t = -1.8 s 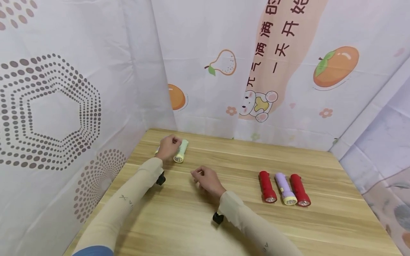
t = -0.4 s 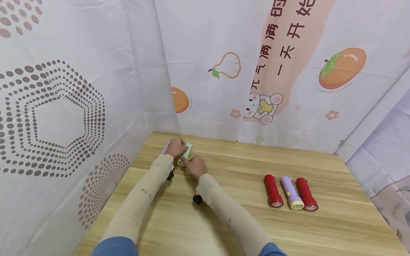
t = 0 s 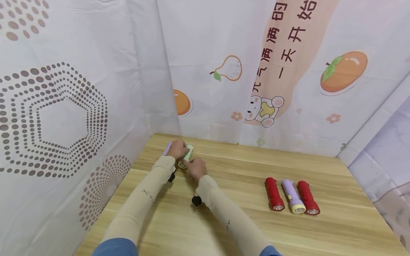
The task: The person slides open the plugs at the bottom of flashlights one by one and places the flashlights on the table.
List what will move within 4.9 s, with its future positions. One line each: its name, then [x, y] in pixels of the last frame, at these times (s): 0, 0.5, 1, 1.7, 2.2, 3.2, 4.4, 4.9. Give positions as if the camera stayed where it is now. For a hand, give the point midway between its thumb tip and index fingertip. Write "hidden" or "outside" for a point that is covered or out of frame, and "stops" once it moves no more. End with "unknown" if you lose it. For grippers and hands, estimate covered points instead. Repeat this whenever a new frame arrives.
pale green flashlight: [187, 155] [187, 155] [185, 155] [192, 161] [205, 172] [217, 191] [219, 197] [220, 201]
left hand: [184, 151] [186, 148] [184, 146] [191, 150] [204, 159] [216, 178] [219, 187] [221, 196]
right hand: [182, 167] [181, 168] [180, 167] [190, 173] [202, 186] [216, 206] [217, 209] [217, 210]

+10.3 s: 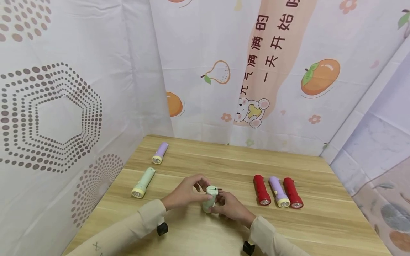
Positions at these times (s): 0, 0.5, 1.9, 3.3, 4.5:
pale green flashlight: [209, 198] [210, 199] [214, 190] [242, 186] [246, 188]
left hand: [210, 194] [211, 194] [213, 176] [241, 174] [244, 177]
right hand: [207, 207] [207, 207] [215, 205] [242, 201] [250, 198]

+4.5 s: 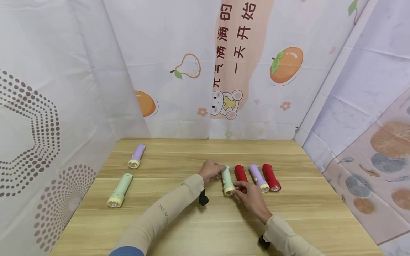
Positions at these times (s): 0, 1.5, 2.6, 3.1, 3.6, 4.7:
left hand: [224, 171] [217, 176] [196, 195] [166, 180] [141, 169] [116, 171]
right hand: [231, 191] [234, 187] [215, 204] [195, 203] [178, 204] [144, 209]

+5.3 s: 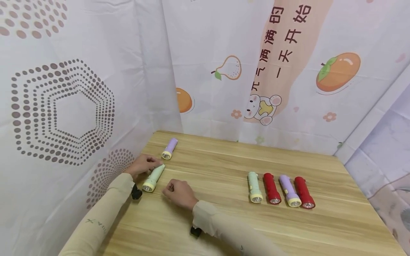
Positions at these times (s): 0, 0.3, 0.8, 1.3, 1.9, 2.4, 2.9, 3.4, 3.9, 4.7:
pale green flashlight: [154, 177] [154, 178] [155, 177] [156, 177] [157, 177] [163, 177] [173, 177] [185, 178] [202, 183] [216, 188]
left hand: [157, 164] [158, 165] [157, 165] [157, 166] [157, 165] [161, 164] [171, 164] [182, 164] [199, 168] [213, 174]
right hand: [161, 193] [152, 192] [148, 191] [148, 192] [152, 192] [156, 191] [167, 189] [182, 191] [198, 195] [212, 200]

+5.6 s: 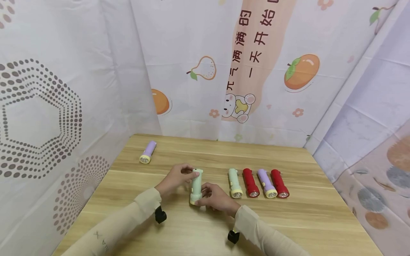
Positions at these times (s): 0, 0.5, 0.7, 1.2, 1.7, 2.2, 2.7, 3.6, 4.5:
pale green flashlight: [197, 186] [197, 193] stops
left hand: [196, 174] [196, 186] [195, 190] [195, 190] [196, 184] stops

